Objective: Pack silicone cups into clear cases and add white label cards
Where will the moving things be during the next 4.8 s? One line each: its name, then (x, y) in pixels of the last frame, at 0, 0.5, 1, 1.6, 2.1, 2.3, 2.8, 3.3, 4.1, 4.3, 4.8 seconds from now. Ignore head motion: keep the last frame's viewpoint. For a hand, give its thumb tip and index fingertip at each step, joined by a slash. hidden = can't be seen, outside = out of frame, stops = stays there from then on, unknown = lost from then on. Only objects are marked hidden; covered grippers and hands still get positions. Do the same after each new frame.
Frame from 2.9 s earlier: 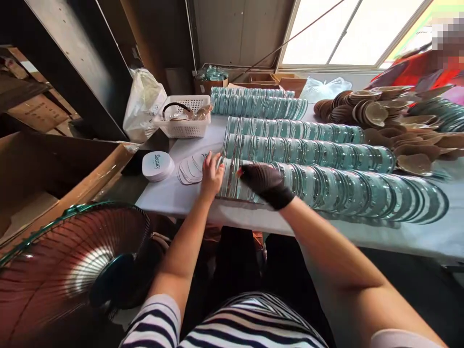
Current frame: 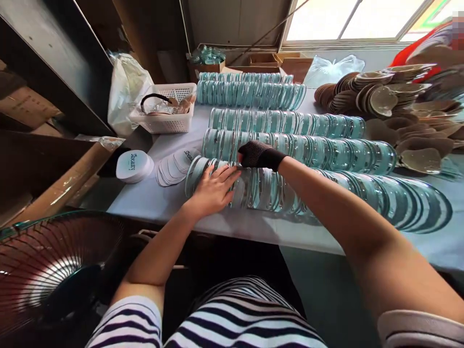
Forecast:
left hand: (235, 192)/(244, 175) (237, 191)/(240, 170) (238, 192)/(240, 170) (238, 185)/(240, 169) (259, 193)/(263, 174) (260, 193)/(262, 173) (258, 191)/(261, 173) (282, 199)/(284, 174) (281, 198)/(283, 176) (281, 198)/(284, 175) (308, 203)/(312, 181)
right hand: (244, 163)/(238, 163) (247, 163)/(247, 163) (249, 166)/(249, 166) (242, 203)/(244, 206) (268, 164)/(262, 160) (265, 164)/(255, 162) (265, 209)/(263, 206) unknown

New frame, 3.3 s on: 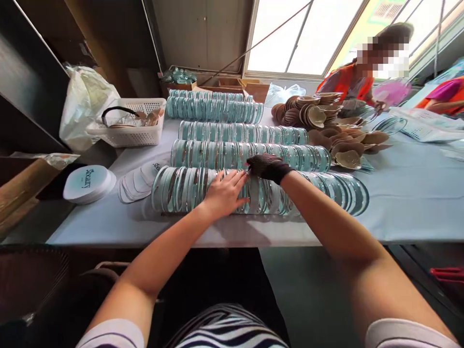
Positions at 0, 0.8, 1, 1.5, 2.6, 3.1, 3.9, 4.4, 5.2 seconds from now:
left hand: (247, 199)/(248, 176) (247, 198)/(247, 178) (247, 198)/(248, 177) (270, 200)/(271, 180) (289, 203)/(288, 181) (287, 202)/(287, 180) (316, 207)/(313, 182) (313, 206)/(311, 184) (329, 202)/(329, 177)

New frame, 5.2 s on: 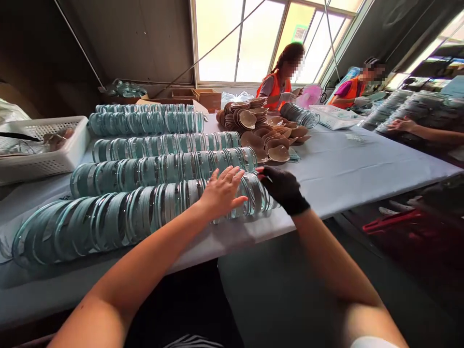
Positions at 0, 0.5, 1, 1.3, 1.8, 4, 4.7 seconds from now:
bunch of white label cards: (9, 237) hidden hidden hidden hidden (38, 220) outside
left hand: (244, 199)/(242, 175) (253, 202)/(248, 179) (251, 202)/(248, 180) (251, 202)/(247, 180) (268, 198)/(261, 175) (70, 207)/(69, 197) outside
right hand: (256, 180)/(252, 176) (248, 177)/(245, 175) (251, 179)/(252, 181) (255, 217)/(256, 221) (265, 170)/(259, 166) unknown

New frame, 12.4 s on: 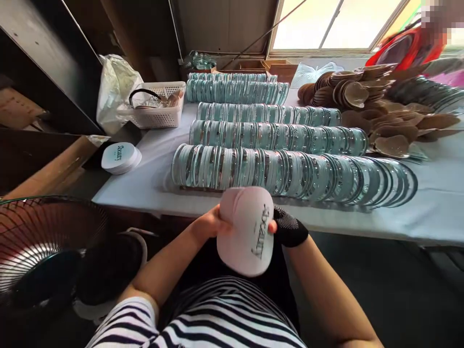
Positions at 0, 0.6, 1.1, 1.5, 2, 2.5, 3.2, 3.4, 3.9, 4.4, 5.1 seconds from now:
bunch of white label cards: (245, 230) (267, 193) (304, 198) (308, 200) (304, 199) (297, 202) (438, 120) (441, 128) (419, 138) (421, 136) (426, 142)
white oval label card: hidden hidden hidden hidden hidden (316, 202) outside outside (437, 207) (405, 194) hidden
left hand: (233, 235)/(246, 217) (264, 199)/(260, 190) (302, 205)/(293, 193) (307, 207)/(297, 199) (303, 208)/(295, 197) (296, 209)/(288, 198) (428, 129)/(408, 119) (426, 133)/(422, 128) (411, 141)/(411, 136) (409, 142)/(408, 138) (418, 146)/(418, 135)
right hand: (267, 226)/(253, 217) (292, 207)/(311, 188) (324, 208)/(347, 195) (329, 212)/(344, 198) (329, 211)/(340, 198) (334, 214)/(334, 204) outside outside (462, 193)/(446, 195) (425, 195)/(415, 196) (431, 182)/(412, 187)

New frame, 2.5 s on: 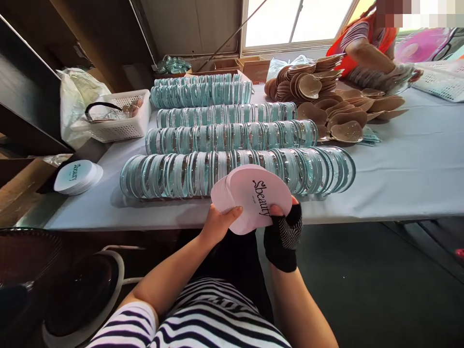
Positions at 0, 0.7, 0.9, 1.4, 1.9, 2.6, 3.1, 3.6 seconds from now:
bunch of white label cards: (244, 199) (348, 108) (364, 113) (349, 124) (349, 122) (354, 128) (351, 124) (318, 126)
white oval label card: (261, 196) (403, 202) (391, 197) (368, 188) (346, 177) hidden hidden hidden
white oval label card: hidden hidden hidden hidden hidden hidden (388, 108) (338, 197)
left hand: (241, 207)/(240, 195) (338, 117)/(329, 109) (352, 119)/(350, 115) (343, 128)/(342, 124) (341, 129)/(340, 125) (349, 132)/(348, 121) (348, 132)/(348, 122) (314, 127)/(311, 121)
right hand: (274, 206)/(278, 197) (444, 213)/(437, 212) (423, 196)/(414, 193) (383, 173)/(375, 175) (360, 177)/(355, 179) (362, 164)/(351, 170) (437, 132)/(435, 128) (354, 197)/(354, 196)

